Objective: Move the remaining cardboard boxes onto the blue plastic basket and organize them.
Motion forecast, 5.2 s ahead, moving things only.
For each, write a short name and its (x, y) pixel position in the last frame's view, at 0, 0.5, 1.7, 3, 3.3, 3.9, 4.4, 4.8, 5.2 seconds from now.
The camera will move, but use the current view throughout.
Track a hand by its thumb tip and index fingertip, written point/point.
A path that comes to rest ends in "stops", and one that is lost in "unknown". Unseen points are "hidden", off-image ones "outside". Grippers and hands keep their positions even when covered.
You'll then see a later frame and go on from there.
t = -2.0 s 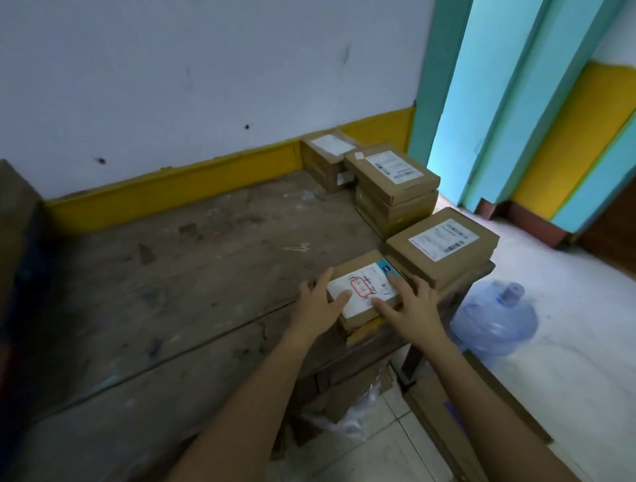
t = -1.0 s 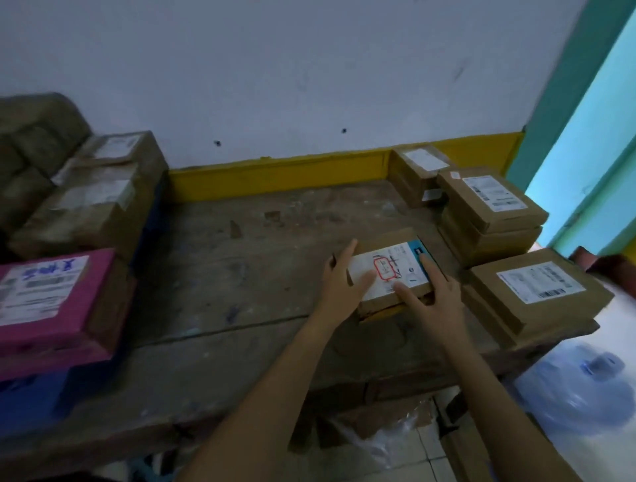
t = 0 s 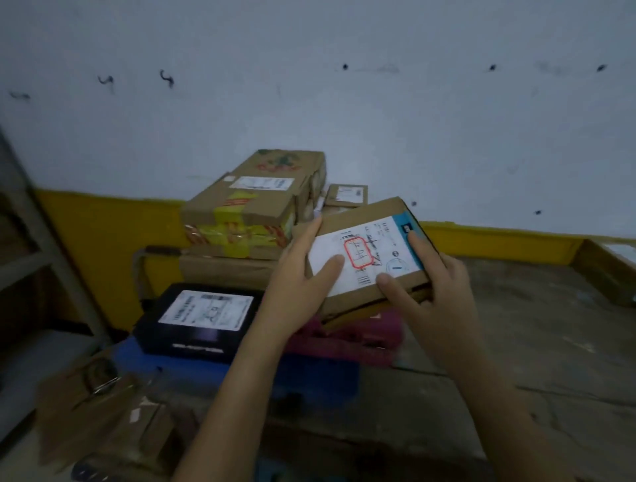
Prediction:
cardboard box with teal patch and red-stamped label: (366, 260) (197, 283) (212, 286) hidden hidden hidden hidden hidden hidden
small taped cardboard box with two white labels: (611, 270) (611, 270) (611, 270) (611, 270) (611, 270) (611, 270) (617, 273) (610, 265) (591, 239)
left hand: (339, 250)/(318, 208) (181, 268)/(183, 244) (202, 265)/(203, 252) (576, 294)/(558, 268) (603, 275)/(583, 254) (626, 242)/(609, 228) (627, 257)/(601, 245) (624, 247)/(596, 235) (605, 221)/(578, 207)
right hand: (381, 278)/(411, 228) (206, 300)/(228, 266) (216, 300)/(239, 267) outside outside outside outside outside (632, 234)/(626, 212)

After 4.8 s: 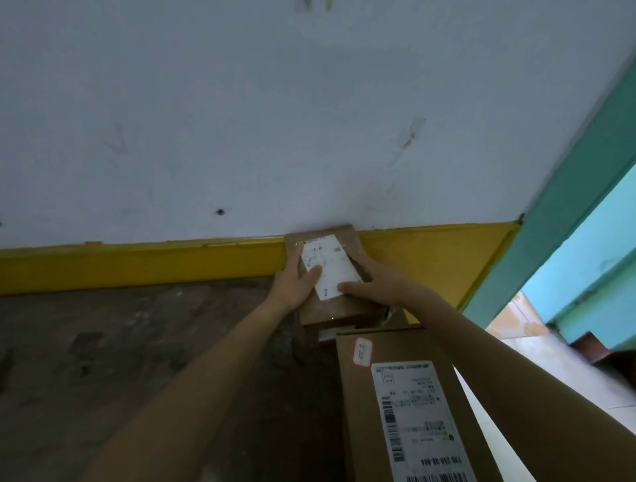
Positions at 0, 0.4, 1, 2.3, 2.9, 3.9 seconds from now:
small taped cardboard box with two white labels: (330, 276) (248, 267) outside outside outside outside
left hand: (319, 262)/(299, 240) (231, 248)/(209, 217) outside outside outside outside
right hand: (335, 284)/(347, 244) (253, 276)/(274, 223) outside outside outside outside

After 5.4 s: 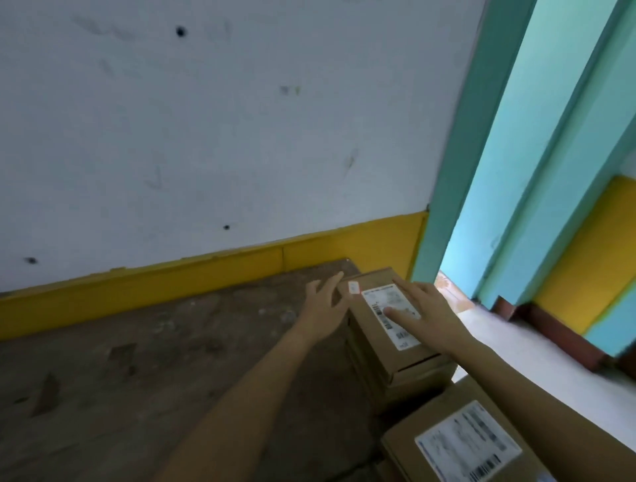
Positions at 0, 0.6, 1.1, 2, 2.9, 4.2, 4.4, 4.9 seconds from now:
flat cardboard box with small red-edged sticker: (396, 323) (396, 320) (384, 322) outside outside outside outside outside
left hand: (350, 291)/(341, 270) (367, 291)/(350, 270) (357, 290)/(339, 269) outside outside outside outside (203, 291)/(196, 270)
right hand: (383, 306)/(390, 273) (406, 358)/(409, 309) (392, 371)/(399, 310) outside outside outside outside (239, 361)/(260, 309)

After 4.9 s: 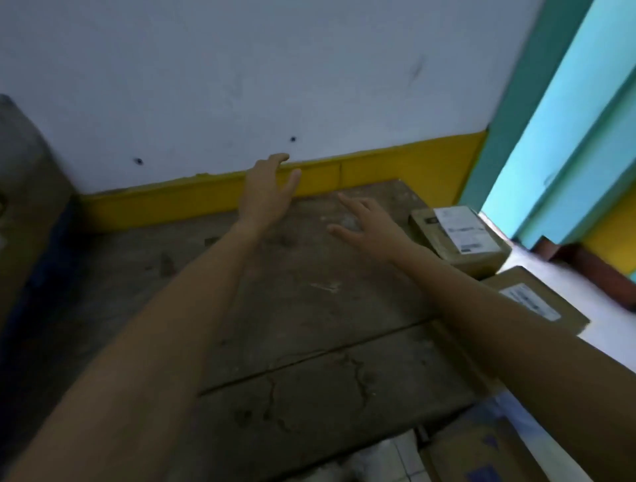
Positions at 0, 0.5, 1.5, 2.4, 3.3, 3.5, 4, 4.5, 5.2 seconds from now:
tall cardboard box wrapped in yellowish tape: (460, 241) (460, 241) (390, 204) outside outside outside outside outside outside
left hand: (297, 169)/(286, 156) (430, 223)/(417, 207) (380, 190)/(358, 169) outside outside outside outside outside (9, 174)/(4, 142)
right hand: (328, 225)/(340, 191) (466, 244)/(482, 219) (406, 218)/(425, 180) outside outside outside outside outside (64, 250)/(100, 186)

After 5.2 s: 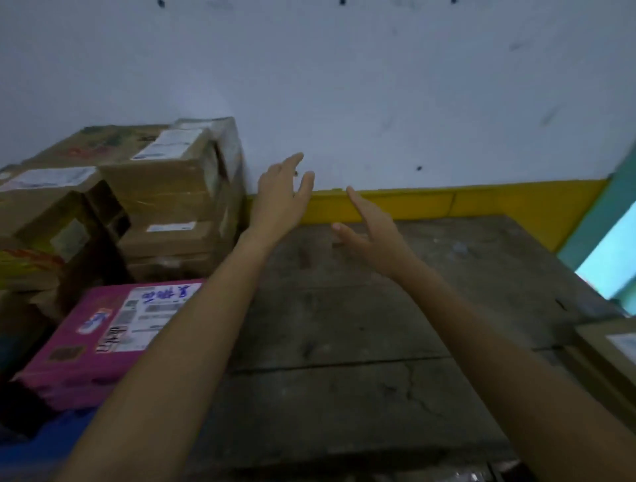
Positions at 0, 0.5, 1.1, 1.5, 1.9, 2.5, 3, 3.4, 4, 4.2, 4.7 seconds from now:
flat cardboard mailer box with barcode label: (614, 350) (614, 350) (614, 350) outside (632, 345) (486, 305) (278, 302) (147, 296) (137, 311) (137, 311) (150, 308)
left hand: (310, 170)/(299, 151) (565, 298)/(541, 273) (622, 347)/(582, 314) (617, 355)/(576, 321) (619, 342)/(567, 306) (478, 308)/(427, 275) (241, 298)/(207, 262) (114, 278)/(103, 244) (128, 284)/(113, 253) (141, 294)/(133, 262) (162, 275)/(149, 246)
right hand: (331, 224)/(349, 185) outside outside outside outside (525, 327)/(541, 287) (300, 329)/(340, 280) (152, 346)/(201, 289) (148, 347)/(183, 285) (151, 344)/(188, 285) (220, 322)/(251, 263)

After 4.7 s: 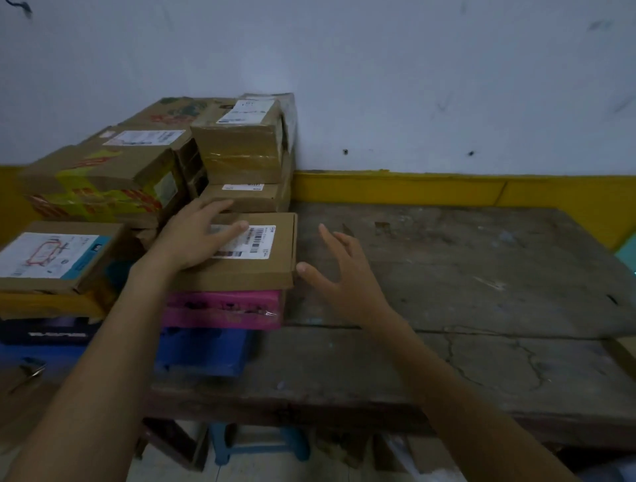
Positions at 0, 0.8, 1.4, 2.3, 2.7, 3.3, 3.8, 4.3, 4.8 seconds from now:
flat cardboard mailer box with barcode label: (234, 250) hidden hidden hidden hidden (213, 276) stops
flat cardboard mailer box with barcode label: (625, 353) (625, 353) (625, 353) (632, 373) (552, 301) (363, 217) (241, 224) (245, 234) (244, 232)
left hand: (248, 222)/(233, 199) (605, 274)/(581, 242) outside outside/(631, 338) (593, 304)/(559, 268) (368, 211)/(347, 176) (207, 216)/(202, 185) (208, 223)/(210, 202) (207, 243)/(213, 213)
right hand: (298, 264)/(323, 219) (635, 331)/outside outside outside outside (415, 240)/(452, 202) (252, 239)/(298, 207) (244, 254)/(277, 219) (242, 270)/(285, 216)

